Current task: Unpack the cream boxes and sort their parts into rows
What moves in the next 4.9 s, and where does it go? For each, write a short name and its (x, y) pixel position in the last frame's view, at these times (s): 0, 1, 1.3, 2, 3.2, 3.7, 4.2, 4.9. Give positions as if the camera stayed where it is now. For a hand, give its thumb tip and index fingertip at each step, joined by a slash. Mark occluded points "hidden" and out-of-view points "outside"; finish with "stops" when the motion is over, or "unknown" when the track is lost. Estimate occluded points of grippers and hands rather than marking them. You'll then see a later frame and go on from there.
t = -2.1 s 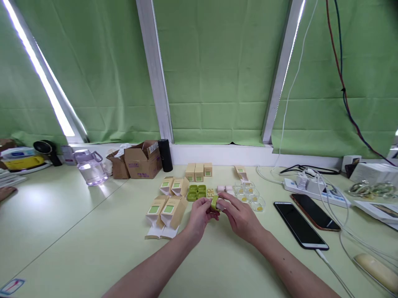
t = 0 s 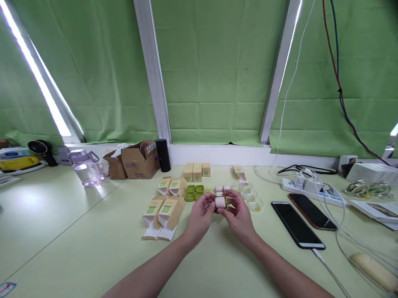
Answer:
green plastic shell: (226, 203) (216, 200) (216, 201) (215, 203) (217, 201) (218, 200) (213, 197) (209, 196)
pale pink rounded case: (220, 202) (221, 203) (222, 204) (220, 204) (224, 202) (225, 200) (235, 193) (233, 193)
left hand: (218, 202)/(216, 198) (219, 204)/(218, 197) (218, 206)/(220, 199) (215, 207)/(220, 201) (223, 207)/(220, 196) (223, 207)/(220, 196) (214, 199)/(210, 190) (210, 197)/(207, 188)
right hand: (219, 207)/(225, 193) (223, 208)/(219, 195) (224, 209)/(218, 198) (224, 208)/(218, 198) (224, 203)/(222, 198) (225, 201)/(222, 197) (241, 191)/(233, 193) (237, 193)/(235, 189)

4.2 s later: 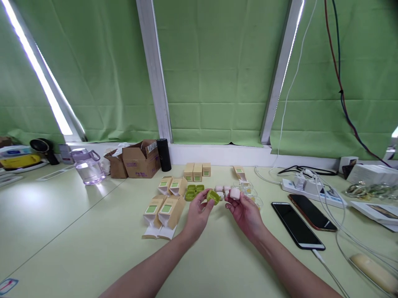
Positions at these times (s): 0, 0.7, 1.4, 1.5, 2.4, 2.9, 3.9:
pale pink rounded case: (235, 193) (233, 193) (234, 196) (235, 195) (229, 201) stops
right hand: (241, 191)/(233, 193) (237, 193)/(235, 189) (229, 200)/(235, 188) (231, 198)/(237, 187) (236, 203)/(229, 200) stops

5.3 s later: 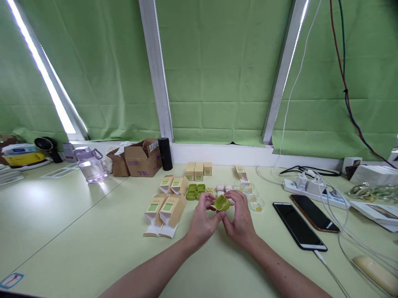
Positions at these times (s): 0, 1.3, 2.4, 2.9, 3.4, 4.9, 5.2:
left hand: (225, 211)/(215, 202) (217, 208)/(218, 201) (215, 205)/(218, 203) (216, 206)/(217, 206) (218, 206)/(218, 200) (218, 209)/(220, 197) (218, 211)/(223, 200)
right hand: (225, 211)/(225, 198) (223, 211)/(224, 199) (224, 211)/(222, 197) (223, 213)/(221, 198) (224, 207)/(222, 194) (231, 206)/(224, 203) (231, 205)/(223, 203)

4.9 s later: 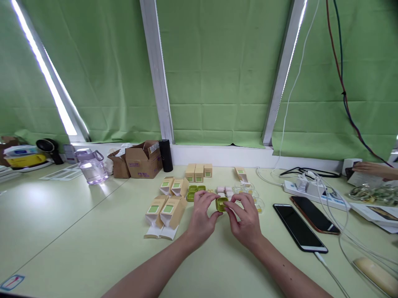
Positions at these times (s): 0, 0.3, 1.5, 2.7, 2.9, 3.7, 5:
green plastic shell: (221, 204) (223, 207) (224, 208) (223, 206) (223, 206) (222, 205) (214, 198)
left hand: (219, 211)/(220, 199) (219, 212)/(224, 201) (218, 212)/(224, 201) (217, 210)/(222, 199) (217, 210)/(221, 199) (216, 210)/(221, 198) (211, 204)/(212, 193)
right hand: (231, 207)/(224, 204) (231, 207)/(223, 204) (231, 206)/(225, 210) (229, 207)/(225, 211) (229, 207)/(225, 211) (229, 207)/(225, 211) (226, 210)/(222, 214)

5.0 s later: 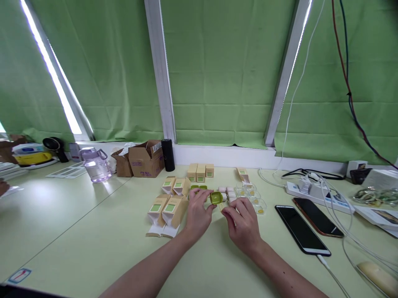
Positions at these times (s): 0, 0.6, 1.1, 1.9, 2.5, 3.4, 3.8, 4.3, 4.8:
green plastic shell: (216, 198) (203, 187) (203, 187) (208, 191) (203, 184) (204, 206) stops
small yellow clip: (222, 209) (215, 205) (213, 200) stops
left hand: (212, 204)/(214, 193) (205, 192)/(198, 182) (205, 192)/(198, 184) (203, 190)/(208, 196) (204, 189)/(203, 193) (198, 210)/(199, 212) (199, 210)/(198, 213) (197, 209)/(197, 212) (197, 205)/(198, 209)
right hand: (228, 210)/(224, 214) (220, 203)/(218, 207) (217, 199)/(215, 202) (215, 230)/(211, 232) (217, 224)/(212, 225) (223, 214)/(220, 207) (223, 214)/(221, 208) (223, 214)/(221, 207) (221, 214)/(221, 214)

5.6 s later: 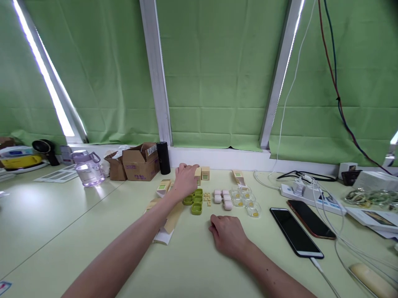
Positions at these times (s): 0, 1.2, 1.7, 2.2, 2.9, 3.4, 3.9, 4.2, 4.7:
cream box with green label: (205, 173) (207, 174) (211, 174) (215, 204) (214, 216) stops
left hand: (196, 178)/(198, 167) (205, 178)/(207, 170) (211, 176)/(212, 167) (213, 206)/(213, 191) (199, 205)/(208, 196) (198, 215)/(207, 206) (201, 216)/(208, 213) (201, 214)/(208, 216) (207, 221)/(209, 205)
right hand: (215, 228)/(215, 229) (214, 227)/(214, 228) (214, 227)/(215, 229) (234, 197)/(231, 202) (228, 215)/(226, 217) (226, 221)/(224, 226) (229, 215)/(225, 218) (231, 213)/(224, 212) (230, 213)/(225, 209)

